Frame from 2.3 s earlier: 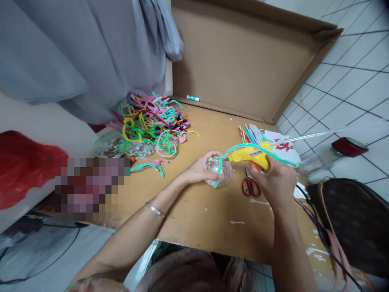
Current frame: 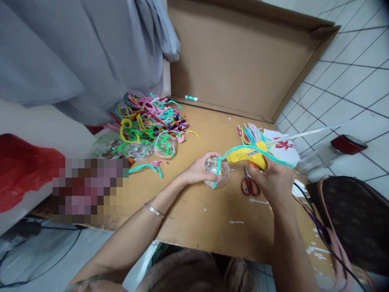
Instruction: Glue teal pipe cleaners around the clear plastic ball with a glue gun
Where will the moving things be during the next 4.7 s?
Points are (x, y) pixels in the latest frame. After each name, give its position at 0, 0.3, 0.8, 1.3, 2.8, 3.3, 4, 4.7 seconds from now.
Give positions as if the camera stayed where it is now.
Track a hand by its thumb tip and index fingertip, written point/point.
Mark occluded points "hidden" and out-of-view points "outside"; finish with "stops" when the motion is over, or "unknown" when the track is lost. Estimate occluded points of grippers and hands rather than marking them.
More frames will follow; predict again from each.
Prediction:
teal pipe cleaner: (240, 147) (241, 153) (241, 148) (241, 148) (241, 152) (240, 157) (240, 159) (239, 160)
yellow hot glue gun: (249, 157) (249, 157) (249, 157) (250, 158) (240, 169) stops
right hand: (251, 165)/(257, 163) (252, 164)/(257, 165) (251, 163)/(256, 163) (252, 164)/(257, 166) (225, 159)/(223, 156) (232, 162)/(223, 165) (231, 165)/(223, 165) (228, 167)/(222, 168)

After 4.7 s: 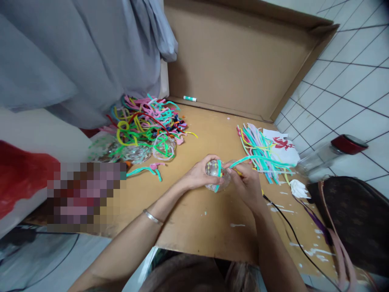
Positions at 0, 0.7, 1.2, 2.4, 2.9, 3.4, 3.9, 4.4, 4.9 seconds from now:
left hand: (222, 181)/(219, 161) (222, 182)/(220, 159) (224, 182)/(219, 164) (221, 196)/(222, 163) (222, 192)/(222, 162) (222, 187)/(221, 163) stops
right hand: (228, 169)/(222, 170) (229, 169)/(222, 170) (229, 169)/(223, 171) (229, 169)/(222, 170) (229, 169)/(222, 169) (229, 169)/(223, 173) (231, 165)/(231, 159) (234, 167)/(228, 167) (236, 164)/(229, 166)

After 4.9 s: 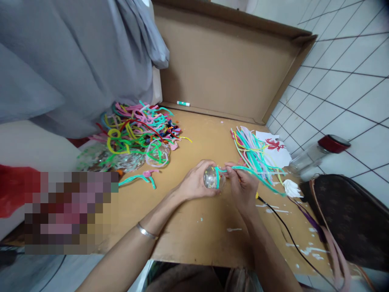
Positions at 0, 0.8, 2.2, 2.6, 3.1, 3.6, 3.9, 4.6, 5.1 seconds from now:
clear plastic ball: (214, 178) (212, 179) (204, 170) (204, 171) (208, 174) stops
teal pipe cleaner: (239, 168) (238, 174) (207, 140) (206, 141) (217, 139) (220, 143) stops
yellow hot glue gun: (256, 195) hidden (239, 176) (237, 177) (242, 161) stops
left hand: (217, 191)/(217, 168) (214, 190)/(214, 166) (209, 175)/(202, 157) (209, 176)/(202, 158) (212, 181)/(206, 162) (213, 185)/(209, 163) stops
right hand: (230, 168)/(223, 170) (234, 171)/(227, 166) (235, 179)/(252, 178) (237, 182)/(245, 182) (242, 170)/(250, 163) (241, 171)/(246, 166) (241, 171)/(246, 168) stops

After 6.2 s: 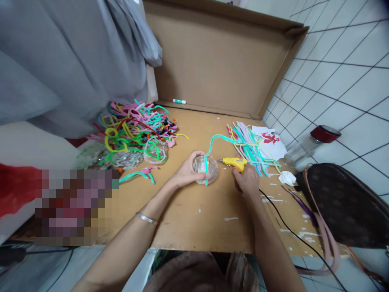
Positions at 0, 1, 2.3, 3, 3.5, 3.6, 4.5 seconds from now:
teal pipe cleaner: (216, 136) (220, 141) (221, 143) (221, 142) (221, 142) (220, 142) (219, 133)

